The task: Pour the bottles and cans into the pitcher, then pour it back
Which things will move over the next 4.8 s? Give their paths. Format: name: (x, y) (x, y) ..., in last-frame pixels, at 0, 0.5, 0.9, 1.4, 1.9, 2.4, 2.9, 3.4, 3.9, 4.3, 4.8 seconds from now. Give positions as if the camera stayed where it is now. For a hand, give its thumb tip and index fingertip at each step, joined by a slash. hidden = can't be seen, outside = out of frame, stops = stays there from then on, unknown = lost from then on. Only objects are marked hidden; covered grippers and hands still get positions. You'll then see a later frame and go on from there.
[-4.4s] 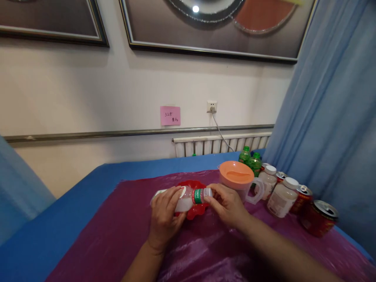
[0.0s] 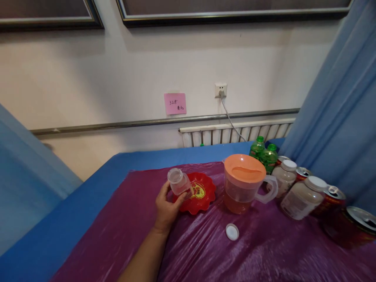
clear plastic bottle with red and white label: (181, 185) (182, 186) (182, 184) (183, 184) (186, 185) (187, 188) stops
clear pitcher with orange lid: (242, 184) (242, 184) (242, 184) (239, 185) (229, 182) (218, 177) (212, 173) (212, 171) (211, 172) (210, 171) (207, 172)
left hand: (185, 192)/(174, 180) (186, 193)/(174, 182) (185, 193)/(174, 179) (187, 192)/(177, 177) (188, 192)/(178, 179) (190, 194)/(182, 179) stops

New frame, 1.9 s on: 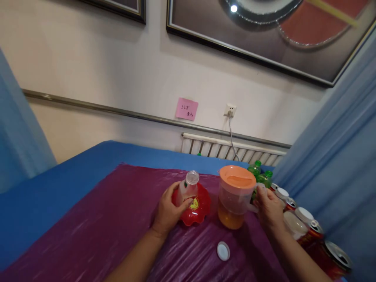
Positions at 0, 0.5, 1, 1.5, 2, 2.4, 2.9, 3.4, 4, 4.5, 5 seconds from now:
clear pitcher with orange lid: (235, 197) (234, 188) (232, 183) (231, 181) (231, 182) (229, 182) (227, 183) (225, 184) (224, 185) (223, 187) (221, 187)
right hand: (258, 187)/(259, 197) (250, 162)/(257, 172) (240, 155)/(252, 164) (238, 153)/(252, 162) stops

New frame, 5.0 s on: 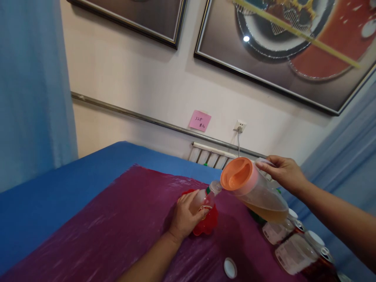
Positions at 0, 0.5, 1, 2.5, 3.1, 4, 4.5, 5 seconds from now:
clear plastic bottle with red and white label: (202, 201) (202, 201) (199, 196) (197, 194) (210, 222) (212, 239) (211, 232) (213, 230)
white bottle cap: (230, 268) (230, 268) (230, 268) (232, 256) (245, 190) (242, 203) (238, 197) (238, 197)
clear pitcher with orange lid: (251, 189) (249, 192) (241, 200) (247, 195) stops
left hand: (206, 209)/(200, 191) (205, 209)/(200, 191) (201, 197)/(194, 185) (202, 195)/(192, 184) (214, 222)/(209, 201) (214, 225)/(221, 237) (216, 226)/(221, 217) (220, 229)/(217, 209)
right hand: (256, 163)/(267, 173) (258, 167)/(269, 177) (265, 189)/(267, 205) (233, 263)/(225, 244) (248, 192)/(247, 190) (249, 209)/(237, 194) (241, 203)/(233, 189) (249, 200)/(237, 184)

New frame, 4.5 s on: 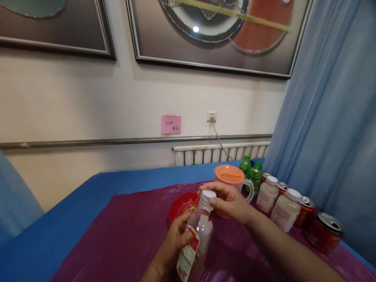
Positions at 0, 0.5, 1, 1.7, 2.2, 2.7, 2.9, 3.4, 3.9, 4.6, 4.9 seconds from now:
clear plastic bottle with red and white label: (196, 239) (200, 234) (205, 233) (211, 233) (228, 238) (304, 220) (301, 219) (312, 225) stops
white bottle cap: (209, 196) (210, 194) (220, 197) (223, 200) (240, 213) (319, 198) (313, 196) (323, 206) stops
clear pitcher with orange lid: (229, 183) (229, 183) (229, 183) (229, 183) (229, 183) (229, 183) (229, 183) (229, 183) (230, 190) stops
left hand: (194, 233)/(204, 219) (201, 232)/(202, 210) (206, 233)/(203, 211) (216, 237)/(209, 211) (226, 250)/(220, 216) (225, 255)/(227, 239) (227, 256)/(228, 243) (226, 265)/(229, 253) outside/(231, 258) (216, 265)/(225, 267) (180, 222)/(179, 219)
right hand: (209, 202)/(202, 189) (217, 195)/(207, 182) (223, 199)/(215, 183) (223, 205)/(218, 195) unknown

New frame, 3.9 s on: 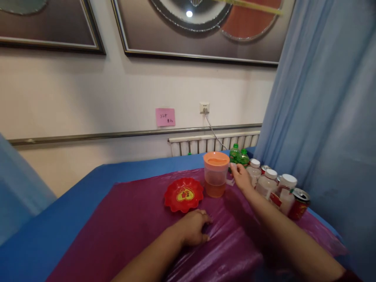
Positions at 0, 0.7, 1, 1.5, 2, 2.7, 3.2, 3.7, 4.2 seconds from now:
clear pitcher with orange lid: (216, 174) (216, 176) (216, 176) (216, 176) (216, 176) (216, 176) (215, 172) (223, 170) (225, 171)
left hand: (209, 243)/(214, 226) (199, 230)/(206, 230) (168, 197)/(167, 195) (126, 194)/(127, 190) (133, 208)/(130, 202) (142, 193)/(137, 185) (164, 188)/(163, 182) (158, 186)/(156, 179) (151, 198)/(149, 193)
right hand: (231, 164)/(231, 171) (218, 234)/(209, 231) outside/(154, 281) outside outside/(164, 278) (236, 178)/(240, 175) (229, 158)/(232, 171) (235, 161)/(238, 173) (238, 167)/(239, 169)

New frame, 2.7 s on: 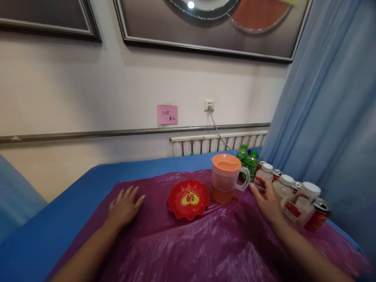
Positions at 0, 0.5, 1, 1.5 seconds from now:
clear pitcher with orange lid: (225, 178) (225, 176) (234, 174) (235, 175)
left hand: (143, 198)/(138, 189) (167, 192)/(166, 184) (160, 189)/(158, 182) (154, 204)/(150, 197)
right hand: (251, 185)/(253, 179) (242, 162)/(244, 175) (249, 165)/(251, 177) (252, 171)/(251, 173)

